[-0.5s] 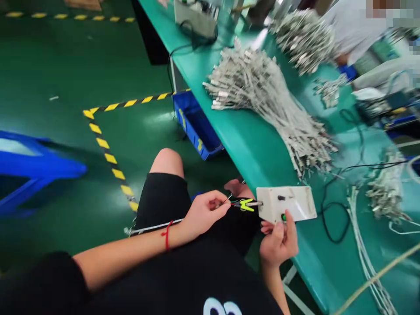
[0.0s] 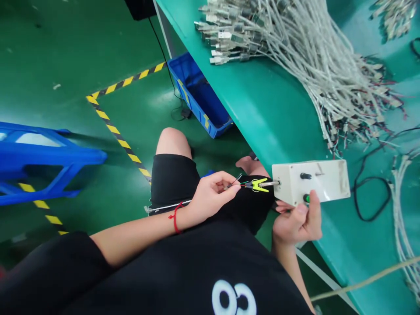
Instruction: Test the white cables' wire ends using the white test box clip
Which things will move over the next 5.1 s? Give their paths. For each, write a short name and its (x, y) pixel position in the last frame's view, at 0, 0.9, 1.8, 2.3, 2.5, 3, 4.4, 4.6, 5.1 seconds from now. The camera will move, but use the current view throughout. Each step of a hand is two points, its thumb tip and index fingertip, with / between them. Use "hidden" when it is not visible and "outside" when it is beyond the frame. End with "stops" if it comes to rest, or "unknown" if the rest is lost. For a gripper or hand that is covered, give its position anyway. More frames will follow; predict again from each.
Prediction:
white cable with stripped wire ends: (187, 203) (187, 203) (185, 204) (220, 202) (221, 208) (224, 214) (218, 193) (222, 192) (228, 192)
left hand: (241, 188)/(237, 187) (240, 190)/(237, 189) (236, 190)/(232, 188) (237, 209)/(233, 207) (237, 215)/(235, 212) (242, 220)/(239, 218) (227, 186)/(225, 188) (230, 184)/(228, 186) (237, 184)/(235, 186)
right hand: (301, 205)/(312, 191) (302, 205)/(310, 190) (301, 205)/(318, 191) (241, 211)/(243, 202) (241, 214)/(245, 210) (250, 218)/(246, 217) (255, 188)/(241, 188) (259, 189)/(244, 190) (262, 189)/(250, 186)

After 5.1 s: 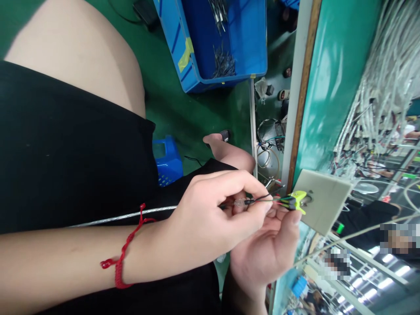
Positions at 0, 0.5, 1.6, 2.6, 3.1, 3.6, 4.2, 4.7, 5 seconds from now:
white cable with stripped wire ends: (233, 203) (234, 202) (236, 267) (237, 252) (236, 210) (236, 126) hidden hidden hidden
yellow-green test clip: (295, 201) (296, 201) (294, 158) (294, 158) (294, 158) (294, 158) (294, 158) hidden hidden
left hand: (268, 203)/(269, 208) (263, 202)/(266, 206) (277, 272)/(279, 277) (265, 267)/(248, 265) unknown
right hand: (292, 212)/(276, 204) (293, 213)/(276, 203) (292, 267)/(302, 271) (266, 252)/(269, 263) (250, 216)/(251, 210) (261, 164)/(268, 172) unknown

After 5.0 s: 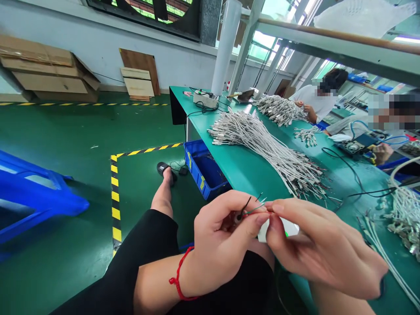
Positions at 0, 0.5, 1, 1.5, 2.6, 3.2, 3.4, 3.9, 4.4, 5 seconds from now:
white cable with stripped wire ends: (241, 214) (240, 219) (242, 218) (231, 208) (237, 215) (238, 217) (237, 217) (238, 217) (246, 219) (246, 218)
left hand: (267, 217)/(263, 218) (270, 221)/(263, 224) (268, 222)/(265, 223) (252, 213)/(250, 213) (266, 225)/(258, 224) (266, 229)/(257, 229) (267, 231)/(257, 228) (265, 228)/(257, 229) (264, 227)/(259, 225) (253, 222)/(256, 223)
right hand: (274, 213)/(275, 211) (270, 218)/(270, 217) unknown

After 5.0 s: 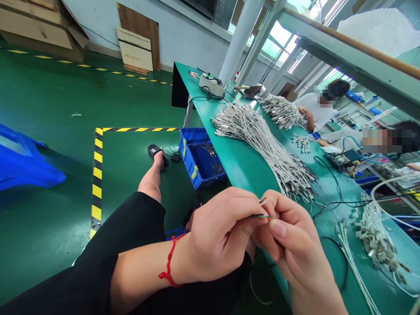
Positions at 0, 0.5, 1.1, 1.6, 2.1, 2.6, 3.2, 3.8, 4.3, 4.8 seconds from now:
white cable with stripped wire ends: (256, 216) (253, 212) (247, 214) (242, 210) (243, 211) (259, 220) (247, 207) (245, 208) (246, 206) (253, 212)
left hand: (263, 221)/(270, 223) (259, 218)/(267, 219) (269, 227)/(264, 227) (275, 223)/(261, 227) (273, 221)/(261, 226) (254, 216)/(268, 217) (267, 219)/(263, 219) (277, 226)/(261, 220) (267, 218)/(260, 216) (254, 213)/(263, 213)
right hand: (269, 222)/(269, 227) (280, 223)/(271, 227) (264, 221)/(278, 223) (262, 217)/(271, 224) (266, 215)/(271, 221) (263, 222)/(270, 224) (269, 220)/(277, 215) (267, 217)/(275, 223) (263, 217)/(271, 223) (266, 212)/(257, 229)

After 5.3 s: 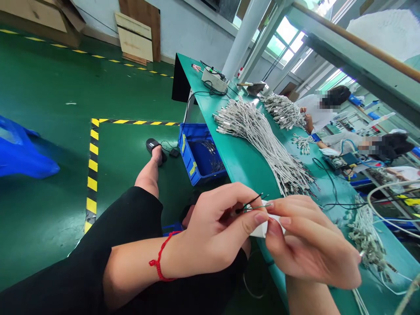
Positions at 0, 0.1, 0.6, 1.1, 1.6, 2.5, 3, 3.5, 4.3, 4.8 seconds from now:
white cable with stripped wire ends: (247, 207) (247, 208) (253, 207) (241, 205) (245, 209) (240, 200) (239, 203) (241, 203) (244, 204) (245, 205)
left hand: (271, 221)/(263, 219) (272, 223)/(264, 219) (261, 215)/(266, 212) (262, 217)/(259, 215) (263, 223)/(264, 220) (262, 215)/(257, 214) (265, 214)/(256, 215) (265, 217)/(256, 216) (264, 217)/(261, 216) (262, 218)/(261, 217)
right hand: (267, 221)/(277, 225) (266, 222)/(274, 229) (261, 215)/(269, 218) (265, 224)/(275, 219) (263, 218)/(270, 225) (260, 216)/(268, 218) (262, 214)/(269, 219) (264, 215)/(267, 217) (264, 221)/(267, 216) (260, 219)/(266, 223)

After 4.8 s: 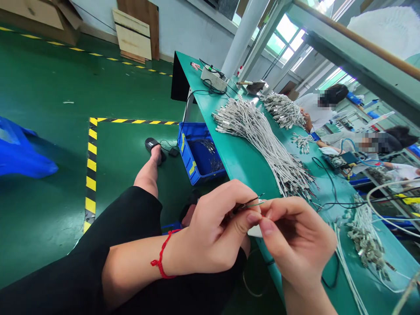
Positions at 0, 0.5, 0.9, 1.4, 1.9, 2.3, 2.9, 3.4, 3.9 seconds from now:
white cable with stripped wire ends: (245, 206) (241, 203) (240, 201) (243, 207) (251, 219) (260, 217) (260, 218) (254, 211) (241, 207)
left hand: (261, 219)/(261, 218) (259, 216)/(255, 216) (256, 214)/(254, 213) (261, 221)/(260, 220) (254, 222)/(258, 227) (257, 237)/(259, 236) (256, 239)/(260, 236) (257, 217)/(255, 219) (271, 216)/(255, 216)
right hand: (260, 219)/(266, 224) (258, 219)/(267, 221) (255, 220)/(265, 218) (260, 221)/(265, 224) (266, 228)/(267, 223) (262, 231)/(265, 230) (259, 235)/(266, 232) (263, 227)/(270, 229) (257, 220)/(269, 221)

